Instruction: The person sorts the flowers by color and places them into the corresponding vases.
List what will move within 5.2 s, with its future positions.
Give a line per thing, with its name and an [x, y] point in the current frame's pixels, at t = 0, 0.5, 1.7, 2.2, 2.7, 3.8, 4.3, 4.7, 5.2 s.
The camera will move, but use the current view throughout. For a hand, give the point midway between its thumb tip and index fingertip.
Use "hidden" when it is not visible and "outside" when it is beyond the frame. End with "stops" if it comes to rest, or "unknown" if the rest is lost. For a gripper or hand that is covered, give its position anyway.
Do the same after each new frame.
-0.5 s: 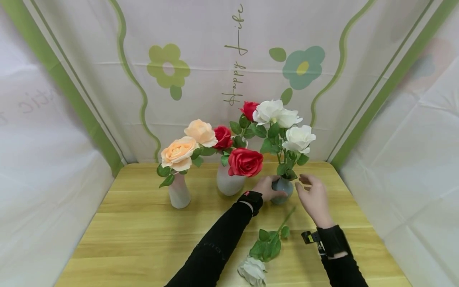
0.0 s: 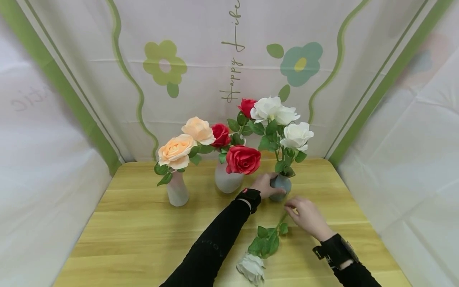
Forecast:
white rose with leafy stem: [263, 246] [262, 246] [264, 253] [268, 256] [267, 253] [295, 213] [335, 176] [354, 158] [344, 149]
right hand: [286, 210] [283, 224] [281, 229] [280, 233] [286, 225] [299, 191] [309, 174] [312, 170] [308, 166]

